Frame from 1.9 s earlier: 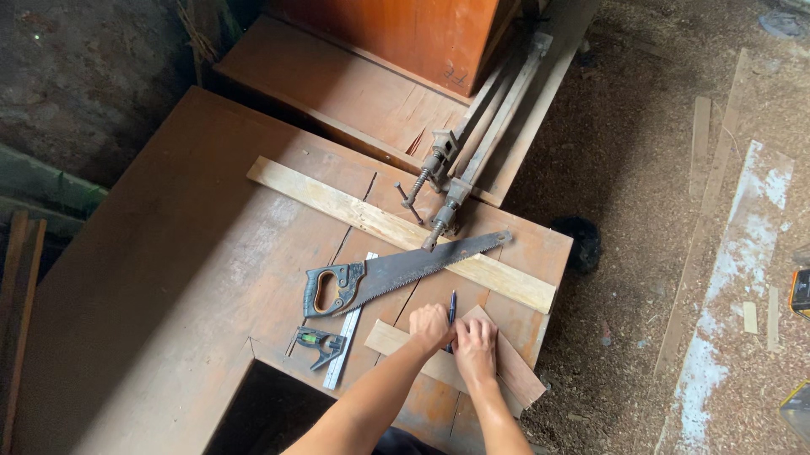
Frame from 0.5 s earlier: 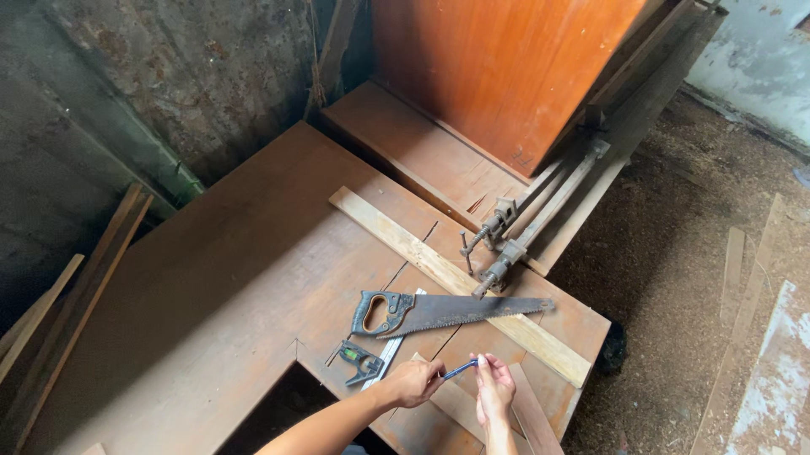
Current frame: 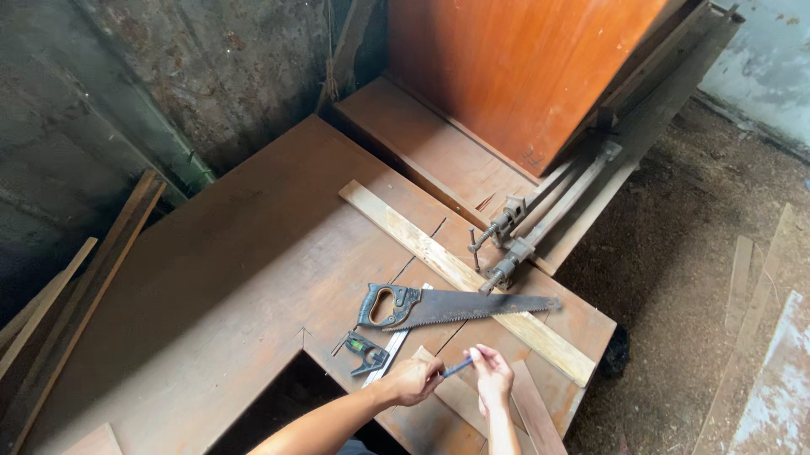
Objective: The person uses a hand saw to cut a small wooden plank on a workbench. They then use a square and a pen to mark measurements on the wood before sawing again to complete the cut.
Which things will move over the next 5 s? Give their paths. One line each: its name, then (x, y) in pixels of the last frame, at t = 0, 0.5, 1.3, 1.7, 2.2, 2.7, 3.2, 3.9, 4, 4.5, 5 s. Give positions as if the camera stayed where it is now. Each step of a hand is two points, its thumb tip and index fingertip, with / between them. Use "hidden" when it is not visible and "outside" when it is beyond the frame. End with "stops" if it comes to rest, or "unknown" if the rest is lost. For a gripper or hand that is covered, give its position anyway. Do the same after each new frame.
hand saw: (443, 306) (443, 306) (443, 306) (443, 306) (434, 291) (478, 321) (497, 337) (546, 374) (566, 380) (605, 440) outside
blue marker pen: (456, 368) (454, 364) (339, 304) (346, 259) stops
short reddish wooden plank: (535, 408) (535, 408) (399, 344) (343, 287) (342, 275) (352, 278) stops
thin tan wooden plank: (463, 401) (463, 401) (463, 401) (463, 401) (463, 401) (463, 401) (461, 375) (481, 374) (481, 374) (522, 419) (529, 430)
left hand: (440, 381)/(439, 375) (443, 376)/(439, 371) (343, 323)/(335, 312) (307, 324)/(301, 312) (322, 319)/(319, 304) (388, 353)/(393, 342) (424, 376)/(431, 347) (479, 389)/(444, 367) (494, 389)/(457, 358) outside/(536, 430) outside/(542, 422)
right hand: (472, 354)/(475, 347) (469, 349)/(468, 346) (380, 352)/(386, 322) (339, 321)/(318, 307) (349, 315)/(373, 286) (403, 371)/(425, 350) (462, 424)/(483, 406) (523, 454)/(531, 453) outside outside outside

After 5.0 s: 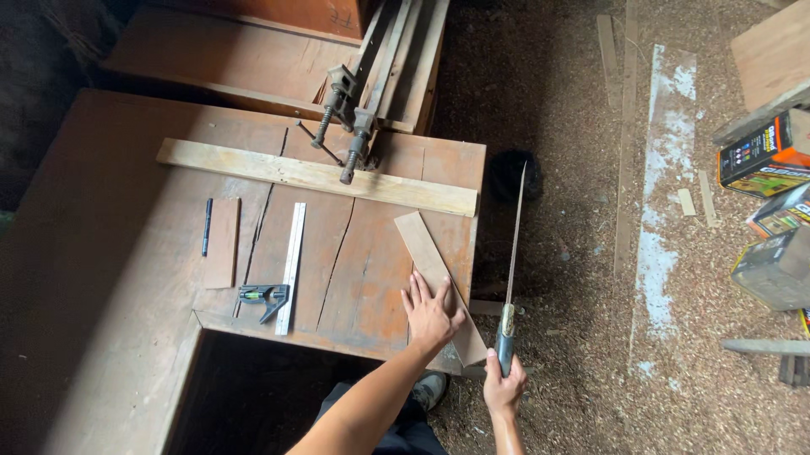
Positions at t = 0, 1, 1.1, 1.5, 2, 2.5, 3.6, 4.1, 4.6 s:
hand saw: (511, 281) (544, 309) (545, 311) (505, 313) (480, 315) (477, 306) (485, 321) (487, 321) (484, 307)
thin tan wooden plank: (440, 288) (447, 272) (448, 272) (450, 279) (454, 279) (457, 279) (459, 278) (460, 279) (459, 289)
left hand: (464, 310)/(445, 276) (437, 296)/(442, 276) (447, 295)/(443, 279) (463, 292)/(457, 259) (466, 297)/(459, 262) (464, 294)/(466, 272) (464, 293)/(467, 275) (464, 294)/(465, 276) (465, 301)/(466, 284)
right hand: (492, 352)/(492, 356) (514, 367)/(509, 372) (516, 377)/(512, 377) (491, 398)/(489, 393) (474, 393)/(468, 390) (458, 382)/(458, 389) (476, 401)/(476, 407) (480, 392)/(480, 403) (477, 371)/(474, 381)

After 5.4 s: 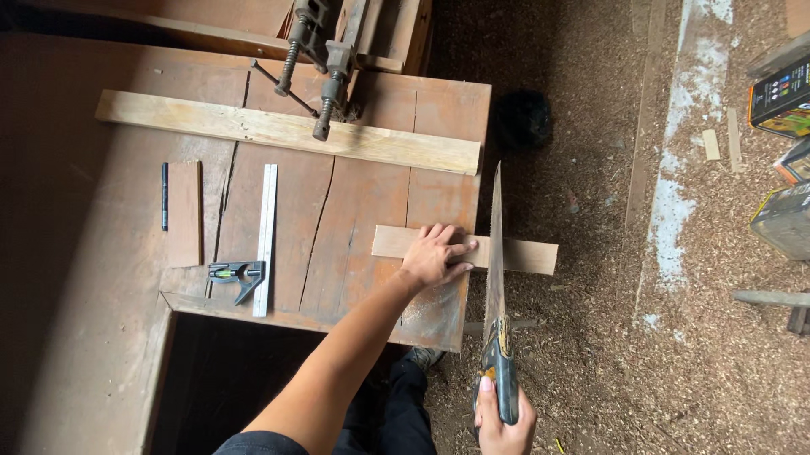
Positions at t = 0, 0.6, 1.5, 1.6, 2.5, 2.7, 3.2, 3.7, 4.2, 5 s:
hand saw: (496, 303) (497, 305) (505, 281) (505, 274) (507, 254) (507, 253) (506, 249) (501, 246) (506, 245) (500, 217)
thin tan wooden plank: (464, 249) (466, 249) (473, 202) (471, 195) (475, 175) (472, 172) stops
left hand: (471, 269)/(473, 245) (473, 266)/(472, 246) (480, 219)/(482, 192) (483, 211)/(482, 173) (476, 192)/(473, 144) (475, 189)/(469, 141) (477, 184)/(480, 151) (477, 183)/(483, 160) stops
right hand: (484, 384)/(482, 385) (491, 390)/(488, 386) (503, 367)/(501, 367) (505, 358)/(502, 355) (503, 338)/(508, 338) (510, 334)/(512, 327) (507, 330)/(507, 326) (495, 330)/(502, 317) (504, 328)/(506, 317) (495, 295)/(493, 300)

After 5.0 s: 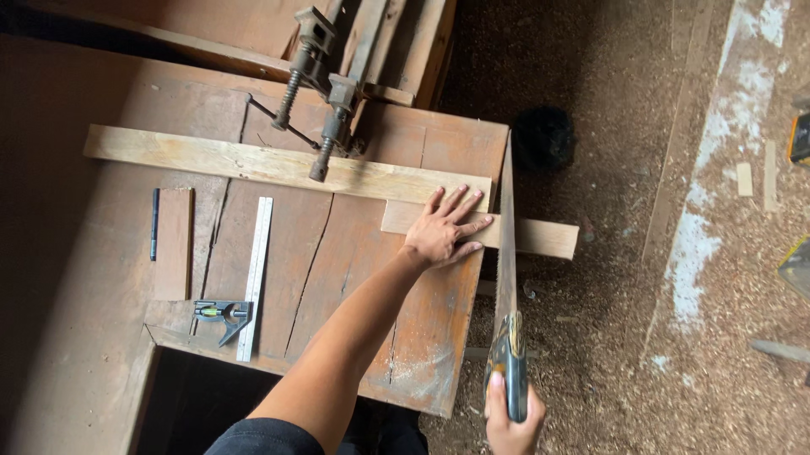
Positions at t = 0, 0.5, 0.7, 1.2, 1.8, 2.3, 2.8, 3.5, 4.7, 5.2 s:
hand saw: (508, 288) (505, 285) (501, 277) (505, 235) (506, 265) (505, 243) (500, 266) (505, 235) (500, 269) (501, 241)
left hand: (482, 247)/(491, 219) (483, 247)/(492, 219) (483, 246)/(493, 217) (482, 243)/(492, 216) (482, 243)/(491, 216) (482, 244)/(491, 218) (482, 239)/(490, 213) (482, 241)/(491, 217) (481, 235)/(490, 212) (481, 229)/(490, 208)
right hand: (494, 380)/(492, 382) (486, 379)/(488, 375) (476, 370)/(480, 363) (481, 322)/(482, 326) (485, 364)/(484, 362) (485, 334)/(483, 337) (476, 362)/(477, 365) (479, 329)/(479, 333) (476, 366)/(479, 372) (483, 335)/(482, 340)

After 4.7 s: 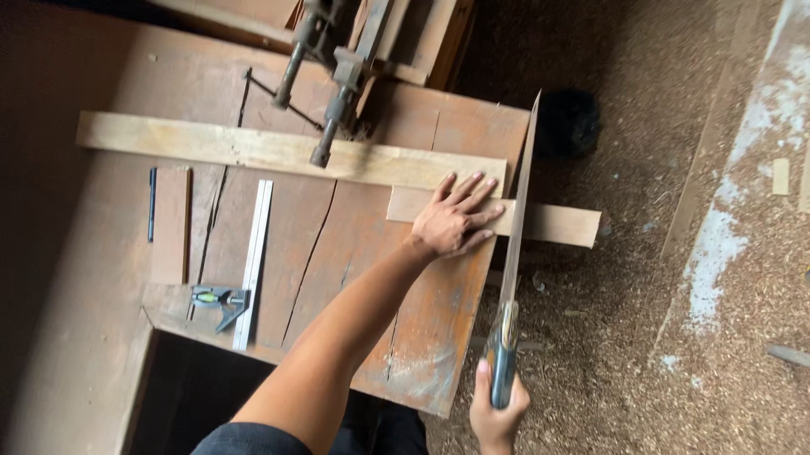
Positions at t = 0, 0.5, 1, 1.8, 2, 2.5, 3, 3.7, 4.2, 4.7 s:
hand saw: (513, 265) (515, 238) (523, 261) (514, 264) (514, 263) (514, 228) (515, 226) (512, 253) (527, 305) (527, 306)
right hand: (482, 366)/(484, 371) (490, 337)/(489, 340) (493, 361)/(490, 366) (489, 367)/(488, 367) (490, 367)/(493, 363) (484, 326)/(485, 334) (486, 328)/(488, 331) (484, 356)/(481, 353) (512, 415)/(514, 409) (512, 419)/(520, 405)

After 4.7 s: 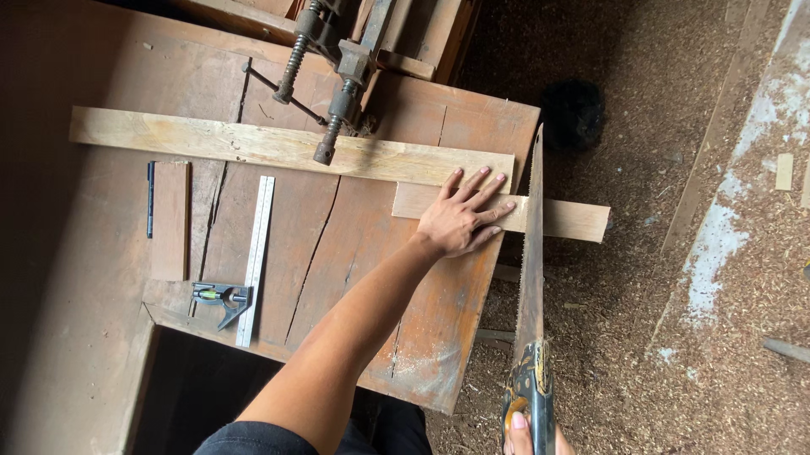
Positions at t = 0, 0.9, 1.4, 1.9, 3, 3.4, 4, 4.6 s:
hand saw: (532, 307) (526, 263) (528, 275) (528, 267) (531, 250) (530, 278) (530, 283) (521, 280)
right hand: (516, 420)/(524, 406) (504, 354)/(506, 360) (506, 365)/(505, 366) (503, 347)/(501, 357) (510, 334)/(508, 344) (508, 372)/(509, 371) (503, 371)/(505, 370) (491, 370)/(492, 370)

